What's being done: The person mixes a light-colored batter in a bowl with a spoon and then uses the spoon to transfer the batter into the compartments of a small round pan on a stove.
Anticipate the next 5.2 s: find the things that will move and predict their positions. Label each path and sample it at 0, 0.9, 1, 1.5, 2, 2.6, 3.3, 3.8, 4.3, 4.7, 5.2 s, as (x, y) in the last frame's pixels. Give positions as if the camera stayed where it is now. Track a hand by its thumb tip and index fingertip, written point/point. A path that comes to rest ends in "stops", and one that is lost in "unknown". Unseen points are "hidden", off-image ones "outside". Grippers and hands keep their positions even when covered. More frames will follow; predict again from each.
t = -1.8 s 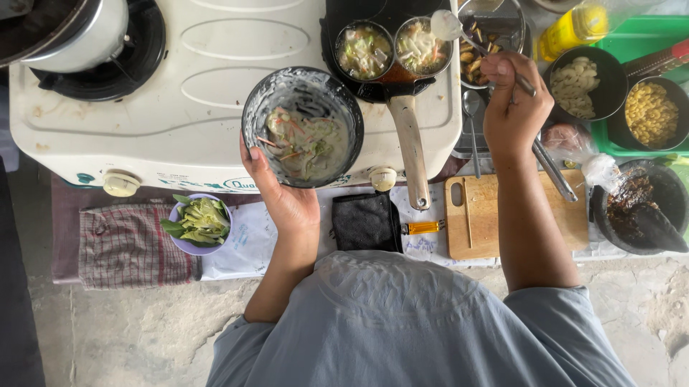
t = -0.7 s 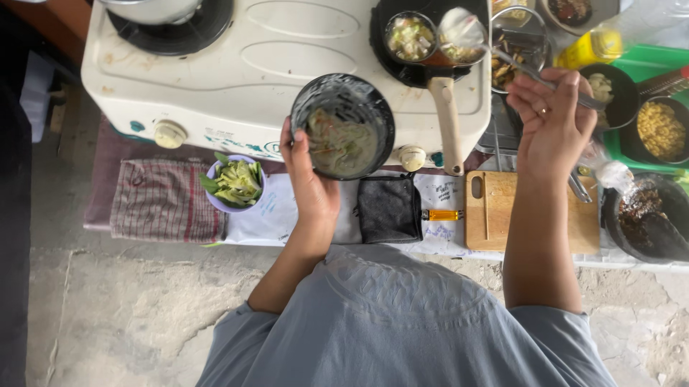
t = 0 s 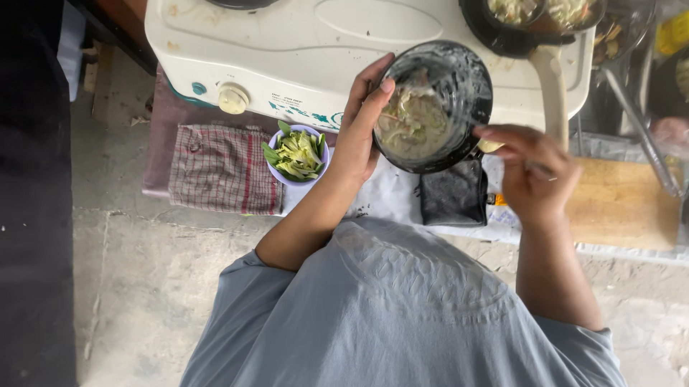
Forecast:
black bowl: (432, 106) (426, 86) (421, 81) outside outside outside outside outside outside outside outside
metal spoon: (479, 133) (468, 117) (473, 113) (567, 18) outside outside outside outside outside outside outside
left hand: (386, 85)/(390, 58) (381, 80)/(374, 48) (372, 76)/(368, 47) outside outside outside outside outside outside outside outside
right hand: (516, 129)/(499, 134) (522, 121)/(496, 122) (532, 118)/(506, 118) (653, 11)/(612, 22) outside outside outside outside outside outside outside

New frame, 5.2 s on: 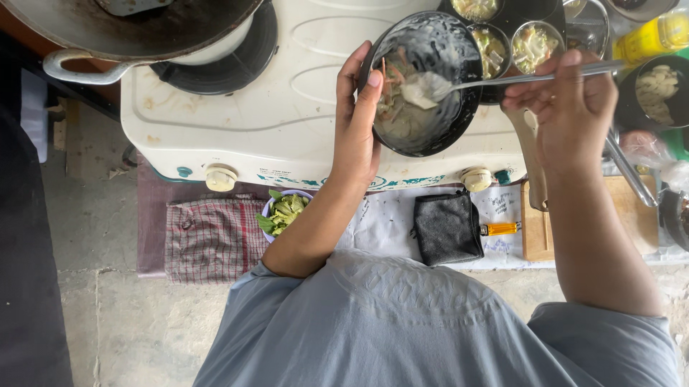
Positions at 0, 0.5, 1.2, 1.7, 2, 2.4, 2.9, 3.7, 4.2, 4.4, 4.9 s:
black bowl: (421, 84) (423, 95) (418, 86) (411, 82) (394, 86) (395, 90) (398, 93) (445, 111) (529, 170) (582, 191) (627, 182)
metal spoon: (514, 80) (489, 81) (582, 54) outside outside (570, 6) outside (557, 120) (610, 170) (621, 226) (659, 231)
left hand: (372, 78)/(367, 46) (387, 84)/(380, 53) (365, 80)/(365, 63) (353, 82)/(362, 62) (336, 90)/(347, 72) (337, 91)/(350, 73) (339, 92)/(352, 73) (391, 108)/(388, 80) (475, 133)/(491, 109) (541, 156)/(551, 132) (600, 148)/(606, 132)
right hand: (570, 55)/(540, 77) (536, 65)/(512, 78) (660, 40)/(624, 60) outside (602, 7)/(592, 5) outside/(588, 4) outside/(589, 5) (593, 136)/(578, 132) outside/(642, 196) (688, 260)/(656, 247) outside

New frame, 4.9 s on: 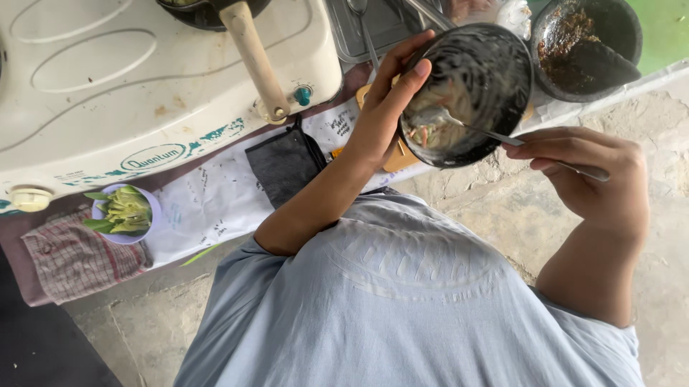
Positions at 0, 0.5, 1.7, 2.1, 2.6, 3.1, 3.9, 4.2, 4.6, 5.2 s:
black bowl: (465, 95) (428, 73) (391, 25) outside outside outside outside outside outside (414, 1)
metal spoon: (506, 140) (490, 110) (466, 16) outside outside outside outside outside outside outside
left hand: (422, 69)/(431, 41) (396, 62)/(388, 32) (328, 49)/(344, 37) outside outside outside outside (381, 4)/outside (386, 12)/(377, 2) (378, 14)/(375, 6)
right hand: (553, 146)/(537, 150) (524, 115)/(506, 116) outside/(497, 13) outside outside outside outside outside outside outside

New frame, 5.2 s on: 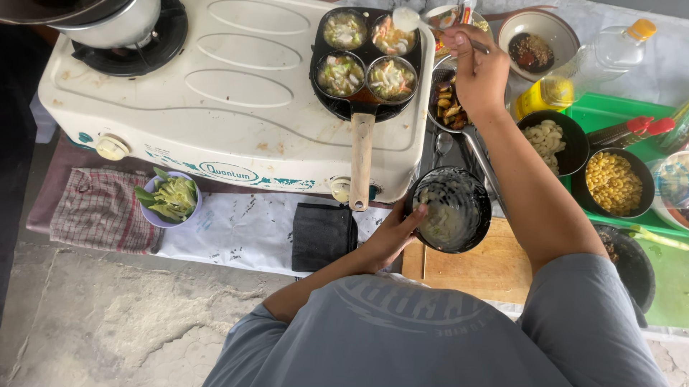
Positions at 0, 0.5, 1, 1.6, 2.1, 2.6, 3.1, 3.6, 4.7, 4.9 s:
black bowl: (449, 210) (443, 205) (460, 231) (474, 232) (464, 228) (460, 230) (463, 234) (461, 241) stops
metal spoon: (441, 30) (476, 44) (560, 208) (519, 256) (483, 246) (491, 252) (502, 252) (502, 257) (493, 248) (470, 251)
left hand: (422, 207)/(421, 193) (420, 204)/(411, 188) (433, 217)/(428, 205) (445, 218)/(441, 199) (436, 210)/(440, 196) (433, 204)/(436, 195) (434, 202)/(440, 197) (436, 196)/(451, 200) stops
right hand: (461, 36)/(452, 31) (500, 43)/(481, 41) (620, 238)/(588, 231) (530, 272)/(523, 267) (500, 261)/(498, 255) (504, 256)/(498, 253) (519, 258)/(510, 259) (505, 258)/(496, 256) (500, 262)/(495, 256) (479, 265)/(477, 258)

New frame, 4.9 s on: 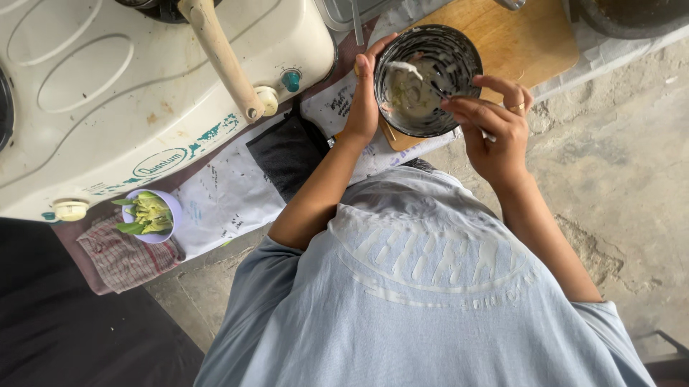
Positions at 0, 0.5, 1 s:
black bowl: (427, 81) (429, 89) (423, 98)
metal spoon: (441, 97) (460, 96) (451, 142)
right hand: (462, 105)/(453, 101) (473, 112)/(469, 103) (466, 148)/(455, 146)

